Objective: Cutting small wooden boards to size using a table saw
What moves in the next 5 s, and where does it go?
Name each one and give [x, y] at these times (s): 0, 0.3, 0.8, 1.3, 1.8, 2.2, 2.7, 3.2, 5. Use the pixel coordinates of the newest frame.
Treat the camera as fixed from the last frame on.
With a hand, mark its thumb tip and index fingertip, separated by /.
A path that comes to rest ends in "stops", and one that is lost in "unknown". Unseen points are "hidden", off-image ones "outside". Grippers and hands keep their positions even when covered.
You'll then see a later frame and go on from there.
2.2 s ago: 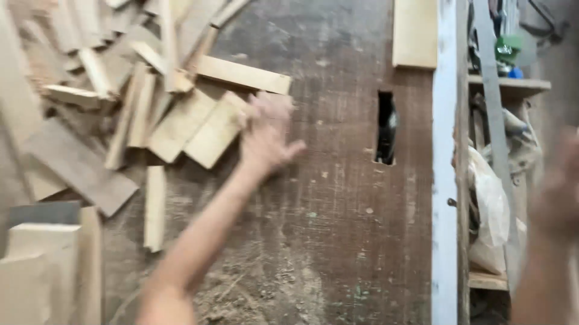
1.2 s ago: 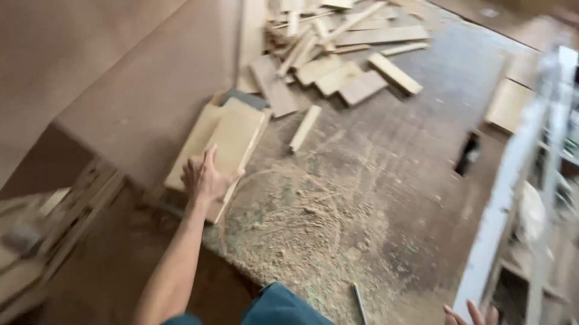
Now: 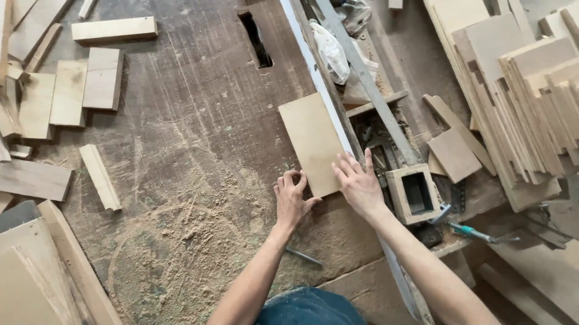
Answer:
light tan plywood board: [313, 144] [301, 110] [293, 87] [284, 70] [275, 44] [268, 24] [267, 17] outside outside
tan plywood board with orange underside: [25, 296] [25, 296] hidden hidden hidden hidden hidden hidden [115, 251]
narrow pale wood strip: hidden hidden hidden hidden hidden hidden hidden [255, 28] [46, 100]
left hand: [317, 202]/[303, 171] [304, 165]/[289, 136] [294, 142]/[278, 113] [285, 122]/[270, 94] [272, 98]/[249, 74] [222, 50]/[220, 46] [240, 2]/outside outside [57, 315]/[63, 294]
right hand: [343, 190]/[334, 165] [333, 164]/[325, 143] [314, 132]/[310, 113] [301, 111]/[300, 90] [293, 86]/[292, 66] [289, 71]/[287, 50] [283, 60]/[281, 39] [274, 45]/[276, 24] unknown

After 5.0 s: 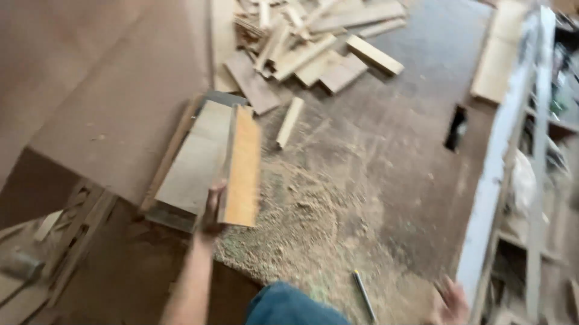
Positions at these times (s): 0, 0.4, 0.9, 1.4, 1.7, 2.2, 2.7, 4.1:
tan plywood board with orange underside: [241, 166] [409, 210] [457, 216] [457, 200] [460, 184] [460, 169] [469, 145] [474, 128]
left hand: [237, 172]/[235, 164] [405, 226]/[392, 207] [448, 263]/[434, 217] [428, 241]/[435, 208] [430, 224]/[438, 192] [435, 208]/[442, 177] [442, 184]/[447, 153] [466, 104]/[457, 103]

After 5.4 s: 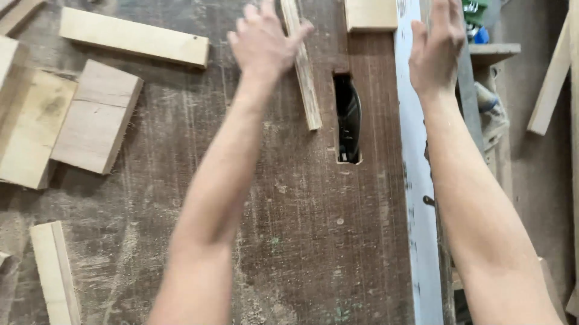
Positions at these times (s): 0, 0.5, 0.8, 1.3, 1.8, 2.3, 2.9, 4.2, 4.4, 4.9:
pale whitish plywood board: outside outside outside outside outside [390, 299] [377, 240] [369, 131] [368, 124] [367, 104]
narrow tan wood strip: [300, 63] [88, 55] [15, 120] stops
left hand: [316, 25]/outside [73, 109]/outside outside outside outside outside outside/[356, 286] [356, 229]/[344, 170] [354, 216]/[343, 158] [349, 185]/[338, 129]

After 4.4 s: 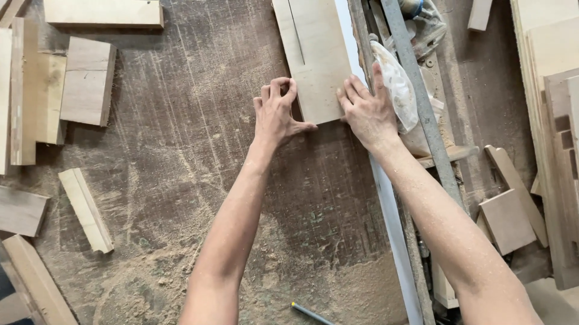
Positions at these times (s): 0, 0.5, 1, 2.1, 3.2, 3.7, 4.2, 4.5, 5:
pale whitish plywood board: [314, 50] [311, 32] [310, 16] outside outside outside outside hidden hidden
black and tan striped board: [9, 302] hidden hidden hidden outside [214, 279] [346, 198] [345, 192] [343, 189]
narrow whitish wood strip: hidden hidden hidden outside [40, 90] stops
left hand: [313, 132]/[294, 82] [308, 109]/[288, 59] [253, 67]/[248, 42] outside outside outside [347, 272]/[327, 248] [344, 257]/[329, 234] [355, 316]/[340, 272]
right hand: [342, 119]/[339, 91] [336, 101]/[332, 63] [334, 84]/[330, 47] outside unknown

